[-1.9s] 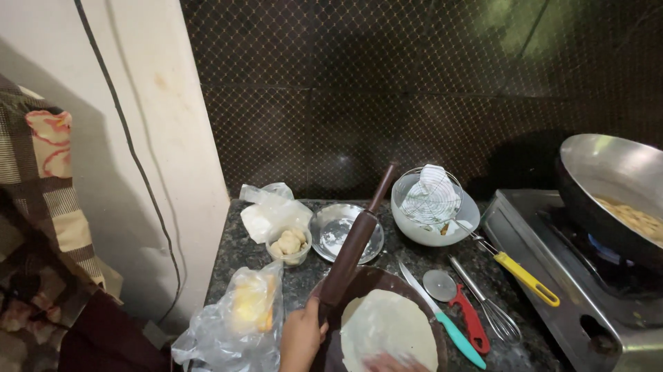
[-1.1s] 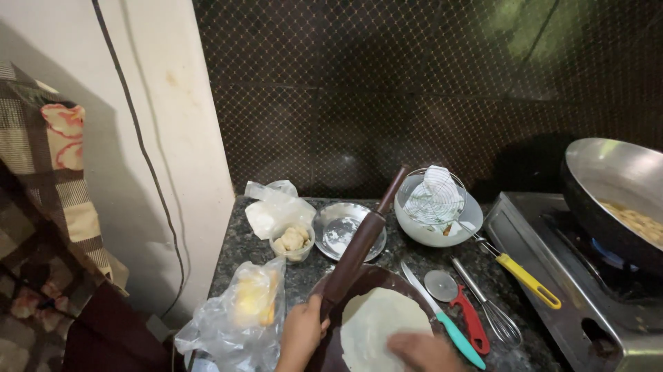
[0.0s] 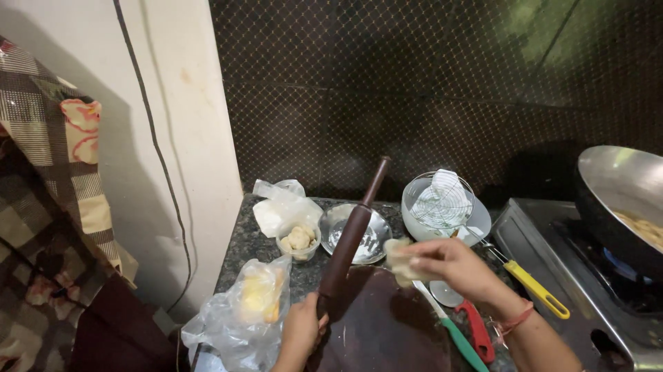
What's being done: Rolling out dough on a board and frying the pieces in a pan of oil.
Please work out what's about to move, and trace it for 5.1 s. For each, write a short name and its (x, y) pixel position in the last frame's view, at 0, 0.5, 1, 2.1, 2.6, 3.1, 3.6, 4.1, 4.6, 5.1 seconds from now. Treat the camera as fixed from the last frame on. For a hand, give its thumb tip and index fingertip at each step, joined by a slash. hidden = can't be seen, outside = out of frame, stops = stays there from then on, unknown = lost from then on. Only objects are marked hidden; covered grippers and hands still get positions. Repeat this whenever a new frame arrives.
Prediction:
dark brown wooden rolling pin: (346, 251) (342, 254) (349, 261) (343, 256) (344, 259) (349, 262) (352, 266) (369, 337) (366, 296) (379, 342)
flat round sheet of dough: (404, 262) (372, 328) stops
left hand: (313, 291)/(320, 323) (311, 295)/(316, 326) (319, 315)/(320, 306) (309, 299)/(314, 327) (310, 297)/(314, 332) (313, 304)/(317, 330) (315, 306)/(318, 334) (310, 323)/(300, 322) (315, 260)/(306, 266) (315, 323)/(301, 324)
right hand: (415, 260)/(404, 249) (400, 276)/(393, 271) (341, 261)/(337, 264) (389, 361)/(384, 344) (351, 339)/(361, 294) (360, 320)/(379, 284) (409, 365)/(401, 331) (433, 311)/(434, 303) (408, 256)/(409, 251) (436, 316)/(438, 316)

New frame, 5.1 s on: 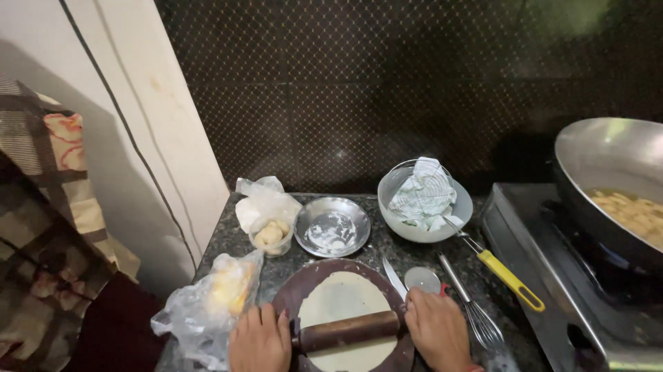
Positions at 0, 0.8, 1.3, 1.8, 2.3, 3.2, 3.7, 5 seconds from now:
dark brown wooden rolling pin: (349, 332) (332, 314) (330, 304) (345, 358) (374, 324) (374, 333) (361, 361) (345, 353)
left hand: (285, 314)/(271, 315) (269, 287)/(260, 293) (268, 291)/(269, 280) (276, 350)/(267, 341) (303, 306)/(298, 293) (306, 314)/(287, 288) (281, 349)/(262, 331) (275, 343)/(269, 337)
right hand: (410, 305)/(412, 304) (377, 274)/(385, 268) (371, 259)/(379, 257) (410, 335)/(412, 326) (425, 291)/(433, 295) (433, 312)/(436, 305) (420, 324)/(429, 324) (401, 318)/(402, 313)

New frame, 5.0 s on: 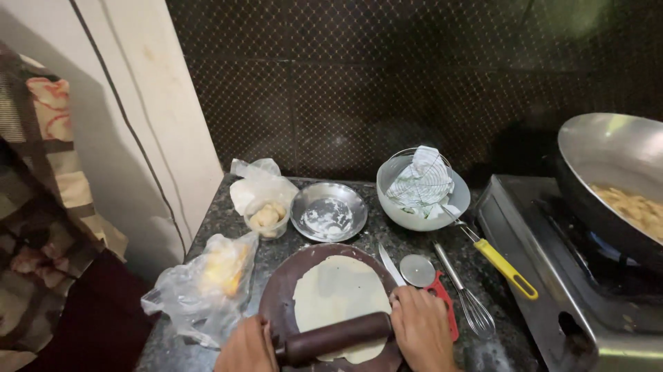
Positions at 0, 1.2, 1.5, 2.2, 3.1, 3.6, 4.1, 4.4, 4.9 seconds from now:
dark brown wooden rolling pin: (338, 337) (350, 272) (354, 309) (353, 355) (354, 352) (361, 328) (343, 264) (344, 275) (345, 339)
flat round sheet of dough: (342, 306) (342, 306) (342, 306) (343, 305) (326, 232) (338, 300) stops
left hand: (268, 327)/(262, 320) (288, 243)/(280, 241) (297, 300)/(279, 294) (309, 336)/(291, 354) (305, 343)/(292, 352) (297, 322)/(288, 332) (294, 211)/(286, 210) (285, 235)/(285, 221) (278, 324)/(265, 331)
right hand: (394, 304)/(395, 300) (396, 247)/(403, 245) (416, 297)/(418, 285) (348, 275)/(357, 257) (341, 231)/(331, 228) (400, 296)/(403, 295) (389, 233)/(398, 236) (391, 244)/(399, 248) (402, 323)/(406, 310)

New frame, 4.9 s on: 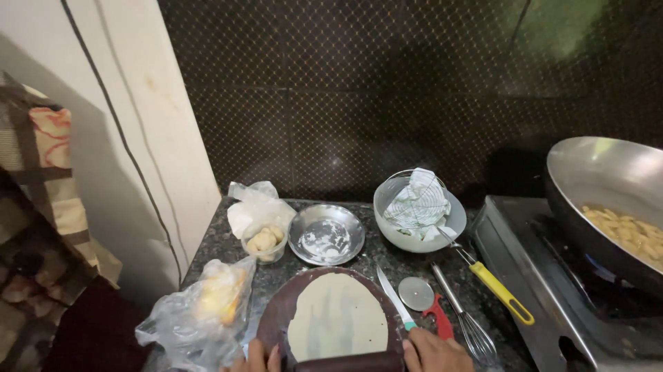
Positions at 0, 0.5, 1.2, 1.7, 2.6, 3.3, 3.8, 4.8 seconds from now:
dark brown wooden rolling pin: (348, 364) (318, 301) (325, 337) outside (358, 313) outside (342, 299) (340, 307)
left hand: (278, 348)/(265, 356) (248, 291)/(248, 276) (266, 332)/(261, 328) (279, 364)/(271, 362) (307, 283)/(288, 283) (314, 359)/(291, 363) (281, 270)/(267, 272) (284, 281)/(266, 283)
right hand: (407, 346)/(410, 333) (359, 265)/(365, 248) (383, 313)/(385, 284) (406, 349)/(415, 327) (413, 284)/(415, 284) (436, 344)/(437, 340) (389, 278)/(397, 276) (392, 285)/(395, 282)

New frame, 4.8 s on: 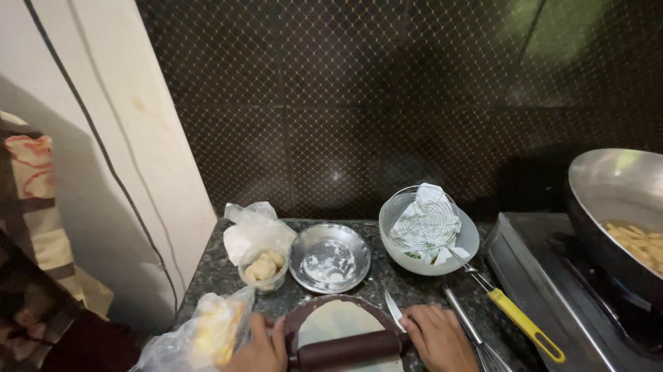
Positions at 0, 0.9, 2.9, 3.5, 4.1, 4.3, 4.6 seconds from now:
dark brown wooden rolling pin: (349, 350) (345, 333) hidden hidden outside outside outside
flat round sheet of dough: (346, 337) (346, 337) (350, 355) (347, 358) (314, 278) (343, 354) (343, 354)
left hand: (286, 323)/(267, 326) (288, 304)/(274, 303) outside outside outside outside outside
right hand: (406, 321)/(409, 317) (396, 300)/(399, 301) (356, 321)/(363, 310) (355, 328)/(347, 321) (359, 300)/(344, 301) (421, 341)/(409, 352) outside

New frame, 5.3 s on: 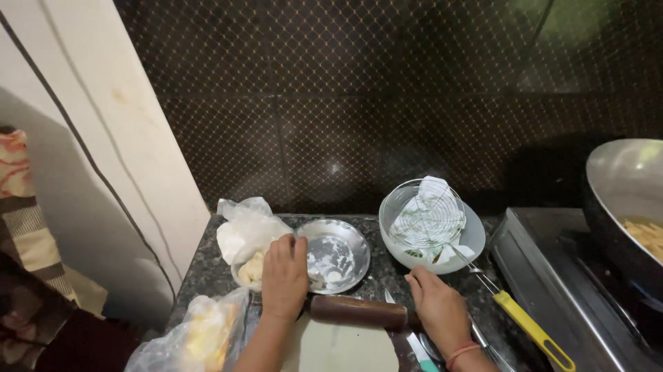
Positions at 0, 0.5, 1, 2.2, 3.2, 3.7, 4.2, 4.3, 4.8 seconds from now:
dark brown wooden rolling pin: (358, 312) (356, 371) (368, 353) outside (320, 353) outside outside outside (329, 303)
left hand: (300, 260)/(301, 240) (287, 334)/(282, 324) (300, 316)/(294, 305) outside/(280, 345) (257, 337)/(250, 322) outside outside (273, 370)/(258, 367) (277, 272)/(278, 263)
right hand: (409, 278)/(415, 279) (423, 355)/(430, 348) (430, 332)/(437, 332) outside (384, 339)/(398, 306) outside outside outside/(416, 367) (388, 270)/(395, 271)

